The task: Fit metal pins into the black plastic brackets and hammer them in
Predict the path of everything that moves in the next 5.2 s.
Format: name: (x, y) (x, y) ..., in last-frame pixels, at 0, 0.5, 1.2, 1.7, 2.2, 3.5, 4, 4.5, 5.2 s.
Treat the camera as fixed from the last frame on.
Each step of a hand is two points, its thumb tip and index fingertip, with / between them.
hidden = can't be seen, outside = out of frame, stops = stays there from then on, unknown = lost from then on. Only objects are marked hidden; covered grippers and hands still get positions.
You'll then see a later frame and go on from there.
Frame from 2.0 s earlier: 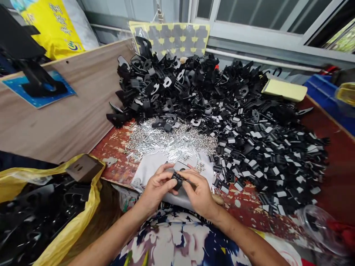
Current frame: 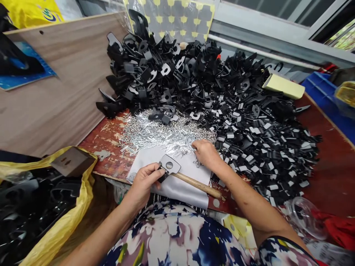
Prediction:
wooden-handled hammer: (190, 180) (190, 180) hidden hidden hidden (173, 178) (189, 182) stops
black plastic bracket: (168, 167) (163, 164) (160, 166) (161, 167) (148, 174) (127, 201) hidden hidden hidden
black plastic bracket: (167, 115) (167, 115) (167, 115) (167, 115) (167, 115) (167, 115) (166, 115) (154, 156) (164, 162)
small black plastic clip: (163, 174) (157, 172) (157, 171) (159, 172) (147, 173) hidden hidden hidden hidden
thin metal pin: hidden hidden (162, 164) (162, 165) (155, 170) hidden hidden hidden hidden
left hand: (166, 170)/(159, 178) (158, 166)/(156, 172) (157, 158)/(160, 164) (160, 158)/(162, 166) (152, 180)/(143, 171) (116, 196)/(126, 185) (71, 202)/(79, 197) unknown
right hand: (199, 151)/(193, 149) (200, 147)/(194, 146) (165, 163)/(161, 165) (165, 165)/(163, 166) (161, 172)/(158, 170) (180, 177)/(175, 170) (172, 123)/(169, 121) (160, 152)/(157, 145) (220, 141)/(215, 138)

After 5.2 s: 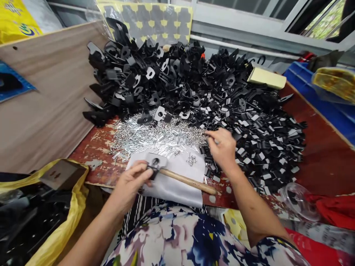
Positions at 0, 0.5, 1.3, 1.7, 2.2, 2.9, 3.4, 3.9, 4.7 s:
black plastic bracket: (156, 164) (165, 175) (154, 164) (165, 177) (159, 169) (159, 175) (157, 173) (142, 182) (138, 189)
small black plastic clip: hidden (167, 172) (156, 173) (166, 185) (159, 175) (158, 181) (155, 180) (147, 183) (145, 179)
left hand: (153, 170)/(151, 177) (167, 175)/(170, 178) (163, 177)/(160, 177) (169, 185)/(162, 195) (163, 172)/(158, 181) (165, 178)/(157, 188) (158, 176)/(152, 183) (149, 166)/(152, 173) (149, 182)/(147, 183)
right hand: (209, 137)/(204, 135) (173, 171)/(164, 169) (178, 157)/(178, 161) (172, 184)/(176, 178) (182, 161)/(174, 157) (174, 182)/(164, 173) (193, 147)/(190, 150) (156, 173)/(156, 177) (152, 181)/(152, 186)

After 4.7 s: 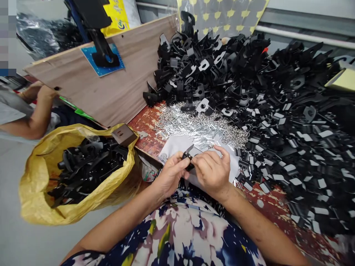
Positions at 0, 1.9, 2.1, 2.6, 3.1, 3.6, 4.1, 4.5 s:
black plastic bracket: (228, 112) (225, 110) (223, 113) (200, 166) (192, 168) (208, 169) (210, 169) (200, 153)
small black plastic clip: hidden hidden hidden (241, 154) (227, 158) (220, 163) (209, 165) (196, 159)
right hand: (193, 161)/(191, 166) (230, 112)/(225, 110) (230, 122)/(221, 119) (238, 154)/(238, 150) (239, 158)/(232, 154) (224, 165)/(216, 161) (215, 169)/(207, 161) (232, 150)/(228, 148)

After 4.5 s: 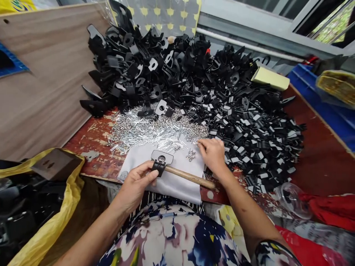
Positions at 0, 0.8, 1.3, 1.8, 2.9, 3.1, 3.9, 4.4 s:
black plastic bracket: (161, 162) (167, 168) (166, 168) (161, 168) (157, 169) (158, 170) (146, 179) (146, 180)
small black plastic clip: (158, 168) (164, 176) (160, 176) (155, 175) (150, 176) (151, 178) (146, 181) (145, 179)
thin metal pin: hidden hidden hidden hidden (188, 148) (187, 151) (146, 173) (151, 174)
left hand: (161, 172)/(161, 172) (169, 174)/(162, 185) (163, 172)/(158, 180) (157, 171)/(152, 179) (151, 170)/(150, 176) (151, 171)/(151, 176) (145, 167)/(148, 170) (138, 176)/(144, 177)
right hand: (196, 147)/(192, 146) (180, 175)/(171, 163) (195, 144)/(191, 148) (201, 145)/(197, 147) (190, 150)/(184, 142) (187, 154)/(185, 148) (152, 172)/(151, 176) (154, 175)/(152, 180)

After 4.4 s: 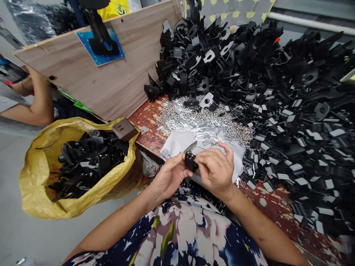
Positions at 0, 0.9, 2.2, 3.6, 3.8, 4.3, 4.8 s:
black plastic bracket: (190, 162) (179, 168) hidden hidden hidden hidden hidden
black plastic bracket: (208, 102) (208, 102) (208, 101) (211, 160) (209, 162) (201, 171) (198, 160)
small black plastic clip: hidden hidden hidden (214, 155) (210, 156) (201, 167) (195, 164)
thin metal pin: (195, 157) (180, 162) hidden hidden hidden hidden hidden
left hand: (185, 155)/(187, 159) (178, 161)/(183, 168) (146, 157)/(147, 148) (216, 160)/(214, 163) (214, 161)/(213, 164) (206, 167)/(201, 172) (198, 164)/(192, 168)
right hand: (198, 160)/(195, 163) (227, 181)/(218, 165) (212, 108)/(211, 106) (218, 155)/(212, 154) (217, 156)/(211, 154) (202, 168)/(198, 166) (230, 154)/(227, 150)

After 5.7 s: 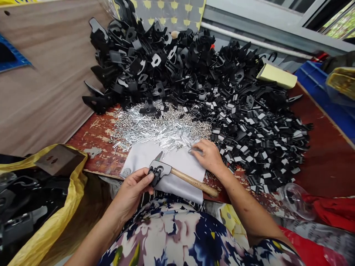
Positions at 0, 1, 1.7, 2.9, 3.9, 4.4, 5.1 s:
wooden-handled hammer: (185, 177) (185, 177) hidden hidden (173, 181) (171, 165) (178, 168)
black plastic bracket: (159, 171) (170, 168) (157, 162) (138, 169) (144, 186) (108, 196) hidden
small black plastic clip: (155, 176) (163, 175) (151, 170) (135, 177) hidden hidden hidden
thin metal pin: hidden hidden (162, 159) (141, 174) (146, 178) hidden hidden
left hand: (156, 175)/(151, 181) (168, 171)/(160, 178) (154, 158)/(157, 166) (135, 173)/(135, 175) (142, 180)/(150, 180) (94, 196)/(97, 182) (106, 184)/(108, 183)
right hand: (194, 151)/(194, 151) (195, 143)/(192, 147) (170, 162)/(164, 159) (140, 175)/(147, 180) (184, 183)/(172, 170) (179, 169)/(170, 164) (150, 103)/(150, 99)

